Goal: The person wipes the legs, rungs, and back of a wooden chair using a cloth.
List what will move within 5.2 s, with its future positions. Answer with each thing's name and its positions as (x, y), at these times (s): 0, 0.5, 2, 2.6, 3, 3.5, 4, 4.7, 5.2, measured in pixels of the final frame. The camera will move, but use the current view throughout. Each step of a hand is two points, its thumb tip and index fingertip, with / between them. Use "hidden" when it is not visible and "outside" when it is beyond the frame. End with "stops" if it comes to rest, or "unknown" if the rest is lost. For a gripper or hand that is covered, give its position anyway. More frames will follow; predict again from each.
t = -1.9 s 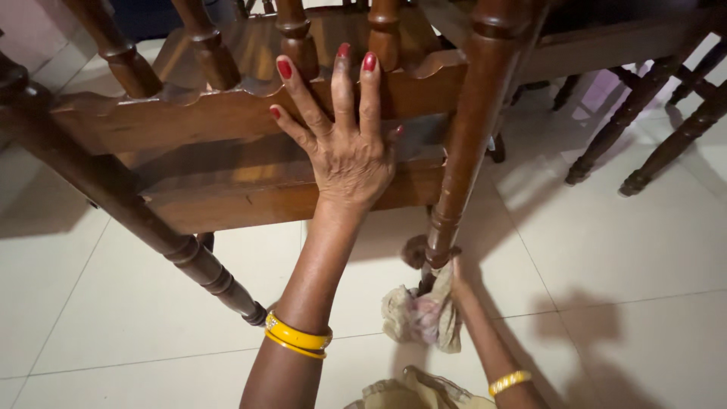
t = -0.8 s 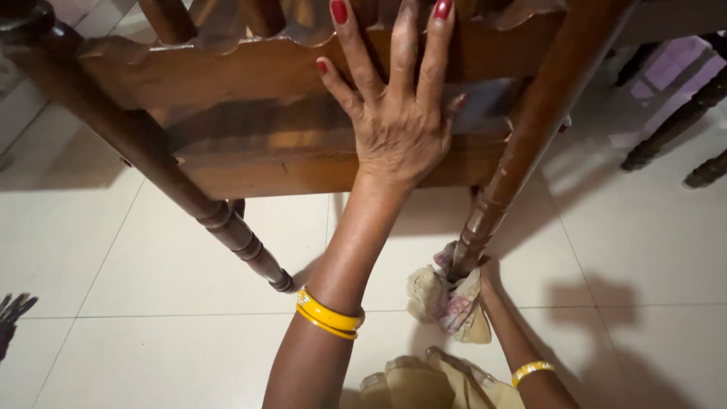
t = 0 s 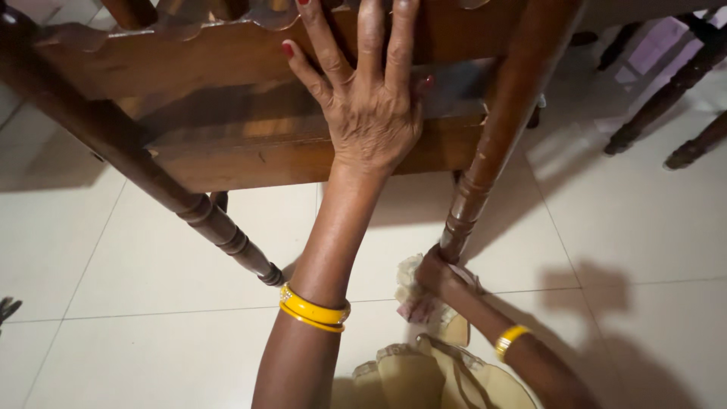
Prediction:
beige and pink patterned cloth: (425, 302) (471, 319) (465, 321) (460, 316) (458, 313) (458, 314) (465, 319) (469, 332) (454, 319)
left hand: (409, 70)/outside (424, 78)/(408, 13) (422, 151)/(418, 104) (425, 149)/(422, 100) (436, 155)/(433, 98) (436, 153)/(440, 98) (431, 156)/(438, 102) stops
right hand: (449, 268)/(448, 266) (439, 285)/(424, 258) (460, 246)/(450, 247) (450, 236)/(432, 243) (468, 261)/(467, 257) (469, 244)/(464, 241) (462, 246)/(453, 250) (441, 285)/(444, 275) (440, 259)/(432, 246)

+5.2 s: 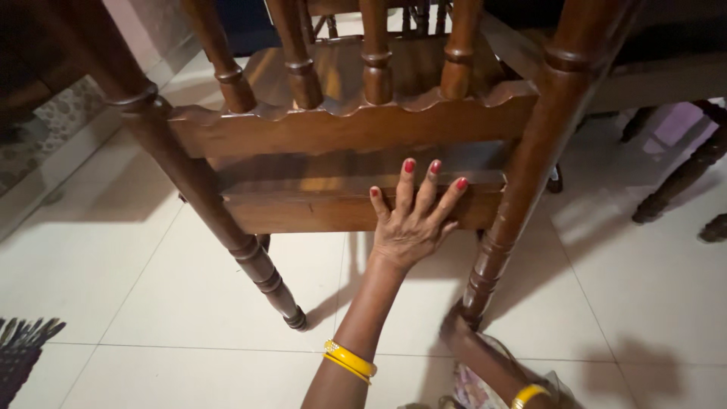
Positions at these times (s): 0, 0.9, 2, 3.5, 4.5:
beige and pink patterned cloth: (477, 381) (488, 384) (490, 382) (509, 354) (513, 351)
right hand: (464, 316)/(456, 302) (462, 319)/(446, 307) (476, 292)/(466, 293) (525, 234)/(503, 226) (538, 231)/(516, 245)

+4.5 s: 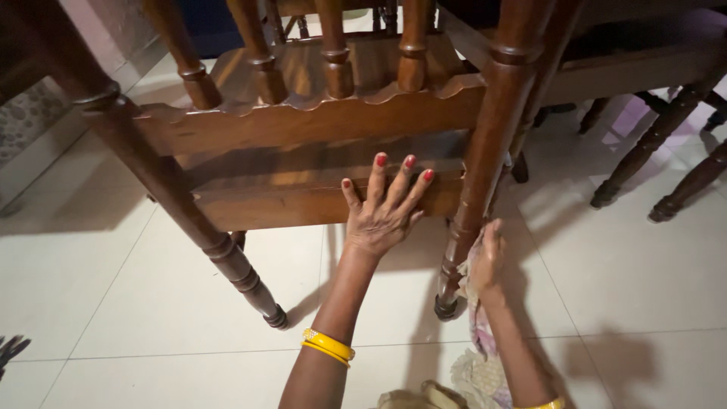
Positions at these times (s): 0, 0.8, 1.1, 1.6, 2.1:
beige and pink patterned cloth: (480, 339) (491, 291) (473, 308) (469, 294) (436, 285)
left hand: (423, 209)/(430, 170) (420, 206)/(423, 168) (421, 205)/(426, 167) (408, 206)/(415, 167) (184, 162)/(86, 126)
right hand: (497, 226)/(480, 240) (470, 177)/(495, 147) (457, 237)/(462, 217) (434, 210)/(434, 189) (364, 229)/(367, 200)

